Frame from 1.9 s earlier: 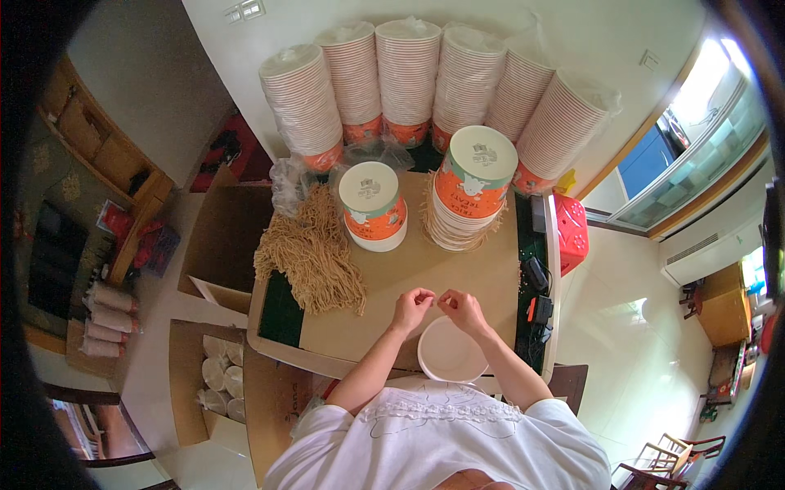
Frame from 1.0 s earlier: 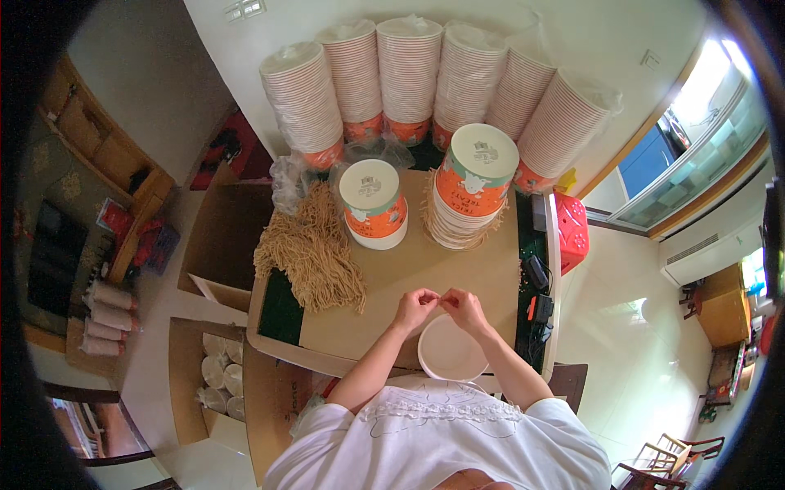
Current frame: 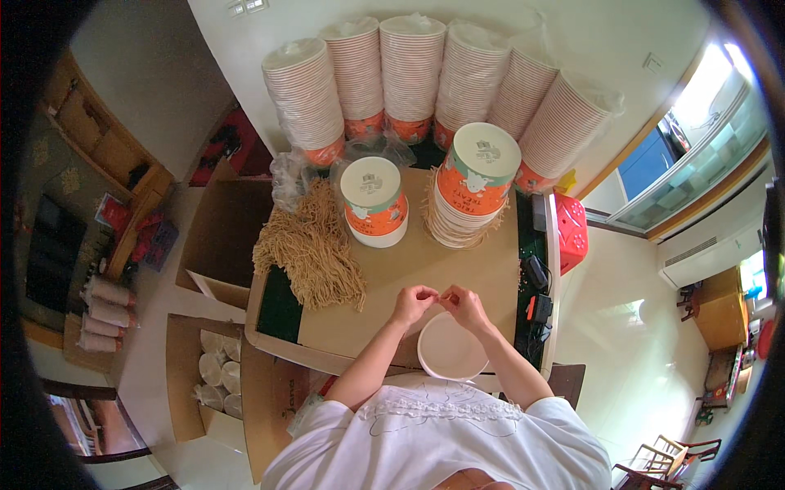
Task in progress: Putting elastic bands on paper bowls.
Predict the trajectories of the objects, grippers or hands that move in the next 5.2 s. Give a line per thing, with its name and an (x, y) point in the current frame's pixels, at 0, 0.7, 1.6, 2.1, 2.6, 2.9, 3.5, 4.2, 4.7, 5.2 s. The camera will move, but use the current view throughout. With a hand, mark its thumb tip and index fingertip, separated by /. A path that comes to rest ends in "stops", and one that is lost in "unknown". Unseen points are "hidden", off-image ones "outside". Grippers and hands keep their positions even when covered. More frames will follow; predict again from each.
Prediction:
white-lined paper bowl: (453, 347) (453, 347) (456, 343) (455, 347) (450, 347) (452, 349) (449, 351) (458, 328) (457, 320) (456, 321)
thin tan elastic cord: (439, 296) (436, 295) (433, 292) (440, 305) (440, 305) (441, 308) (437, 305) (426, 308) (441, 322) (452, 345)
left hand: (435, 296)/(436, 294) (431, 289)/(430, 291) (425, 284)/(423, 287) (442, 306)/(445, 296) (444, 301)/(443, 300) (442, 302)/(441, 303) (437, 297)/(434, 299) (423, 307)/(420, 308) (430, 326)/(430, 324) (441, 360)/(442, 357)
right hand: (444, 299)/(446, 299) (443, 301)/(445, 300) (442, 297)/(443, 301) (448, 306)/(447, 313) (448, 301)/(446, 309) (452, 312)/(451, 317) (449, 312)/(448, 319) (490, 319)/(494, 309) (497, 335)/(496, 332) (463, 308)/(454, 315)

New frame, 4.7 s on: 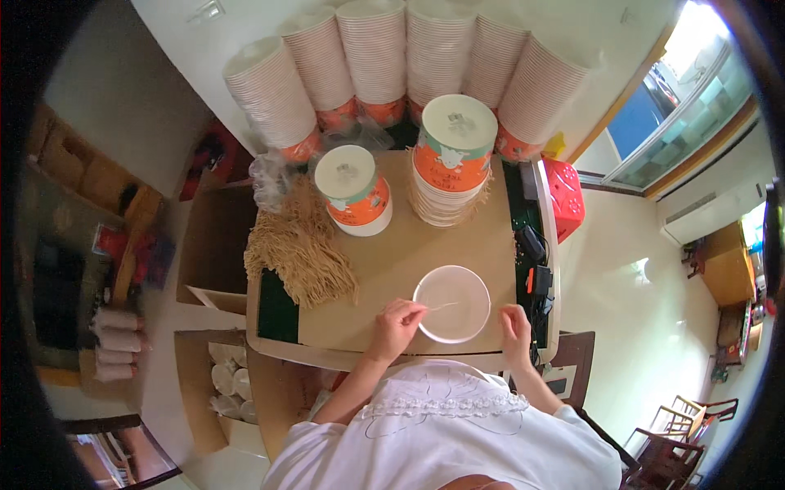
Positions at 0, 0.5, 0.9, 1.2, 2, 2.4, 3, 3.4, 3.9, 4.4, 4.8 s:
thin tan elastic cord: (434, 307) (449, 330) (434, 319) (429, 309) (422, 299) (415, 299) (415, 300) (415, 300) (422, 300) stops
left hand: (424, 313)/(423, 311) (439, 346)/(440, 343) (435, 349)/(436, 343) (423, 314)/(423, 304) (419, 297)/(419, 304) (403, 293)/(405, 294) (408, 303)/(409, 297) (407, 304)/(409, 296) (416, 310)/(418, 297) (421, 311)/(422, 308) (418, 304)/(416, 306)
right hand: (496, 314)/(495, 311) (456, 290)/(448, 299) (436, 289)/(431, 291) (439, 287)/(426, 274) (427, 303)/(430, 302) (426, 301)/(429, 299) (422, 301)/(425, 298) (422, 302)/(425, 299) (425, 301)/(424, 303) (428, 310)/(427, 313) (425, 309)/(428, 305)

